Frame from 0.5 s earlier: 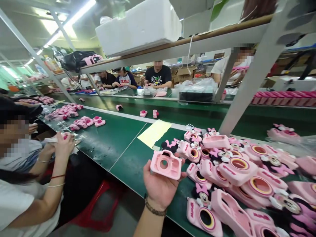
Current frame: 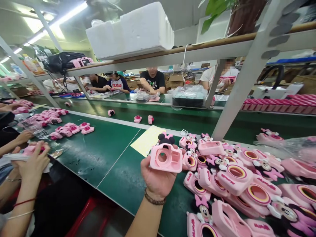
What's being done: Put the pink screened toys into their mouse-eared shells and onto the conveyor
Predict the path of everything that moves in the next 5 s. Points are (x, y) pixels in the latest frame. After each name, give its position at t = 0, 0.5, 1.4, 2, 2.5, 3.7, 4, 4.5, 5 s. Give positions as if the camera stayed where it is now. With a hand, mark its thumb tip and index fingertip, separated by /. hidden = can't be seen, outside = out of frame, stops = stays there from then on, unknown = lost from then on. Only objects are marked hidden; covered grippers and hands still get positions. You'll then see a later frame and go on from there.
pink toy camera with screen: (151, 119) (151, 119) (151, 119) (152, 119) (152, 114) outside outside outside (258, 233)
pink mouse-eared shell: (166, 158) (163, 153) (160, 147) (147, 141) (147, 141) hidden outside outside (255, 226)

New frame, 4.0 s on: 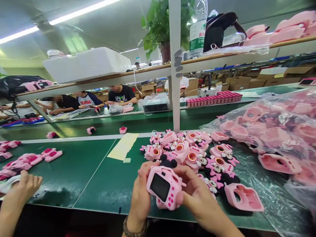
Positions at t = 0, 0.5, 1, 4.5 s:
pink toy camera with screen: (163, 186) (168, 178) (174, 175) (202, 121)
pink mouse-eared shell: (163, 179) (169, 176) (173, 174) (202, 121)
left hand: (142, 171)/(157, 165) (171, 186)/(159, 164) (175, 184)/(170, 161) (137, 176)/(129, 169)
right hand: (171, 194)/(173, 171) (172, 182)/(178, 176) (181, 170)/(179, 168) unknown

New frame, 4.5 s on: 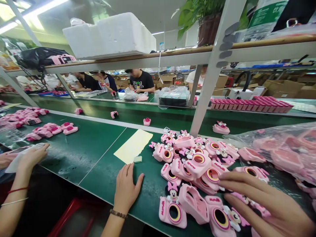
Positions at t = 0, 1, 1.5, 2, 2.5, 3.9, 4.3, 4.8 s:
pink toy camera with screen: (147, 121) (147, 121) (147, 121) (142, 131) (161, 193) (179, 208) (193, 215) (200, 210)
pink mouse-eared shell: hidden (154, 178) (156, 180) (158, 182) (160, 184) (173, 194) (187, 202) (194, 200)
left hand: (141, 174)/(134, 164) (149, 187)/(144, 171) unknown

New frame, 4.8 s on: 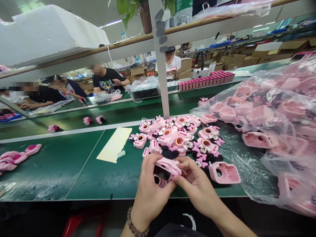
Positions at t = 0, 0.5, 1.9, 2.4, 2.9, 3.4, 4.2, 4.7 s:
pink toy camera with screen: (166, 170) (172, 174) (198, 163) (182, 105) (187, 107) stops
pink mouse-eared shell: (167, 167) (171, 172) (197, 162) (182, 104) (187, 106) stops
pink mouse-eared shell: (159, 180) (159, 180) hidden hidden (156, 183) (148, 178) (135, 172) (140, 176)
pink mouse-eared shell: (170, 167) (170, 167) (170, 167) (170, 167) (170, 167) (165, 172) (165, 177) (167, 177)
left hand: (174, 178)/(162, 159) (172, 186)/(167, 159) unknown
right hand: (175, 176)/(178, 172) (183, 166)/(176, 161) (199, 172)/(186, 145) (176, 105)/(181, 105) (178, 105)/(182, 103) (171, 182)/(163, 161) (174, 188)/(164, 170) (171, 183)/(166, 167)

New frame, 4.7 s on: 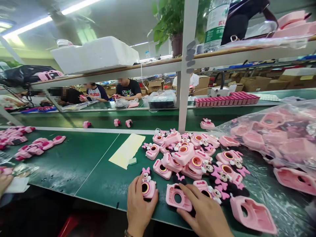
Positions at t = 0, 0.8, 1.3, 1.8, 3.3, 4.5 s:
pink toy camera with screen: (129, 123) (129, 123) (129, 123) (129, 123) (145, 122) (157, 168)
pink mouse-eared shell: (147, 188) (147, 186) (140, 162) (134, 141) (139, 138) (152, 164)
right hand: (184, 206)/(179, 186) (183, 196)/(180, 185) unknown

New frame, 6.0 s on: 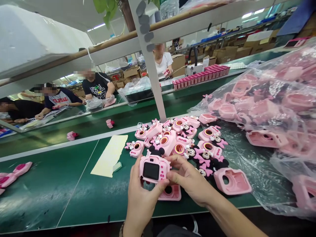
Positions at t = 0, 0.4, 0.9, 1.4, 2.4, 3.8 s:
pink toy camera with screen: (155, 170) (157, 170) (154, 181) (112, 206) (114, 198) (106, 205)
pink mouse-eared shell: (155, 167) (157, 168) (154, 179) (111, 205) (113, 196) (105, 204)
small pale green block: (117, 167) (117, 167) (117, 167) (117, 167) (123, 166) (128, 172)
left hand: (163, 178)/(142, 157) (165, 177)/(142, 155) (159, 190)/(143, 162) (120, 213)/(104, 198) (118, 204)/(106, 192) (114, 214)/(95, 196)
right hand: (166, 173)/(165, 163) (167, 172)/(168, 166) (163, 175)/(160, 171) (121, 173)/(119, 174) (115, 174)/(115, 171) (129, 174)/(125, 173)

